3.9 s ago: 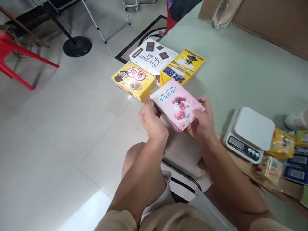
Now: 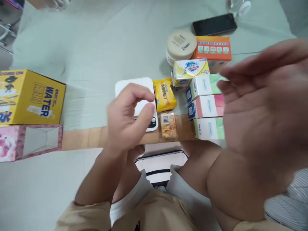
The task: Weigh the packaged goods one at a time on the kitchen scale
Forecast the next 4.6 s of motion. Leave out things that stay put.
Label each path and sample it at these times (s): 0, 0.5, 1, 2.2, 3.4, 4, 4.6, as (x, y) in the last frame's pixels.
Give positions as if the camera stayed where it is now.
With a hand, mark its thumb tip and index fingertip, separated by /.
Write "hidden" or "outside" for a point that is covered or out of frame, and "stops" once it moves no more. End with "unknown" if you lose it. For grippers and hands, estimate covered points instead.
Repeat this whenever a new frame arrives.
yellow biscuit packet: (165, 94) (162, 91) (161, 87) (138, 99) (105, 110) (101, 110) (101, 110)
dark brown snack packet: hidden hidden hidden hidden (137, 102) (154, 95) (151, 94)
left hand: (149, 101)/(149, 101) (160, 108)/(166, 98) (158, 104)/(164, 95) (109, 106)/(111, 109) (101, 106)/(99, 103) (157, 116)/(163, 110) (156, 115)/(159, 106)
right hand: (225, 79)/(216, 74) (148, 106)/(160, 94) (153, 101)/(160, 92) (134, 112)/(136, 101) (133, 111)/(133, 101) (155, 101)/(155, 103) (153, 102)/(159, 95)

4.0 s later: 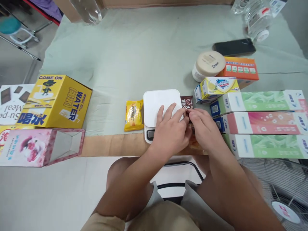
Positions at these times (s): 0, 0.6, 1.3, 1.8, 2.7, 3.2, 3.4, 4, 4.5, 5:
dark brown snack packet: (187, 106) (186, 104) (186, 103) (166, 105) (156, 111) (136, 112) (136, 112) (136, 114) (134, 112) (134, 112)
clear-wrapped pastry packet: (195, 144) (195, 144) (195, 144) (195, 144) (195, 144) (195, 144) (195, 144) (195, 144) (199, 135) (204, 124)
left hand: (187, 126)/(191, 120) (187, 125)/(189, 116) (179, 123)/(181, 118) (157, 110)/(159, 105) (136, 118)/(135, 112) (124, 112)/(128, 112) (129, 115)/(131, 110) (127, 109)/(127, 105) (205, 149)/(203, 127) (196, 131)/(210, 113)
right hand: (190, 111)/(183, 113) (189, 112)/(189, 105) (184, 111)/(185, 108) (168, 119)/(167, 112) (152, 123)/(153, 114) (131, 129)/(132, 120) (132, 129)/(131, 122) (145, 127)/(143, 116) (206, 114)/(193, 109) (210, 114)/(201, 100)

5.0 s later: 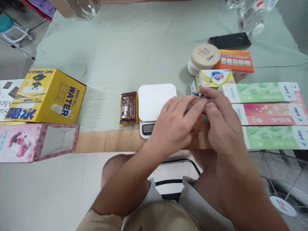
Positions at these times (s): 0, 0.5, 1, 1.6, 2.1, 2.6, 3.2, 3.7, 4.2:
clear-wrapped pastry packet: (197, 116) (161, 103) (161, 102) (124, 141) (129, 141) (127, 138) (125, 135) stops
pink toothpaste box: (269, 114) (269, 114) (269, 114) (269, 114) (269, 114) (269, 114) (265, 110) outside (151, 113)
left hand: (190, 123)/(203, 104) (161, 114)/(163, 89) (149, 110)/(158, 108) (75, 110)/(81, 130) (107, 121)/(102, 133) (120, 108)/(121, 127) (242, 123)/(232, 109) (274, 142)/(256, 108) (78, 152)/(87, 156)
right hand: (202, 104)/(194, 91) (169, 107)/(165, 95) (157, 115)/(156, 98) (123, 156)/(117, 146) (124, 153)/(128, 145) (139, 152)/(138, 145) (307, 103)/(305, 98) unknown

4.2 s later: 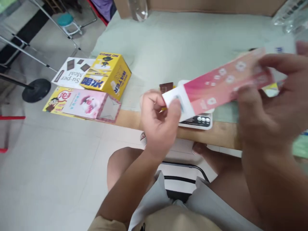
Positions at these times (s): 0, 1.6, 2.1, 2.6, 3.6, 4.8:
pink toothpaste box: (221, 85) (128, 82) stops
green toothpaste box: (301, 146) (301, 146) (295, 140) (236, 92) (159, 60) (128, 75)
left hand: (182, 92)/(162, 108) (230, 136)/(228, 139) (290, 150)/(268, 124) (235, 80)/(212, 78) unknown
right hand: (232, 89)/(249, 58) outside outside (238, 128)/(247, 107) (174, 50)/(171, 46) (155, 50)/(152, 50)

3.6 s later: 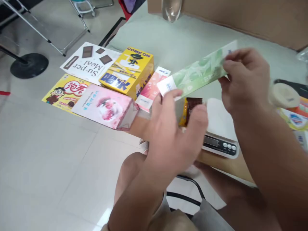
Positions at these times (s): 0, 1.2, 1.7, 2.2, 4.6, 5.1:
green toothpaste box: (198, 72) (157, 80) stops
pink toothpaste box: outside outside outside outside (250, 117) (230, 116)
right hand: (226, 68)/(226, 64) (207, 63)/(201, 61) unknown

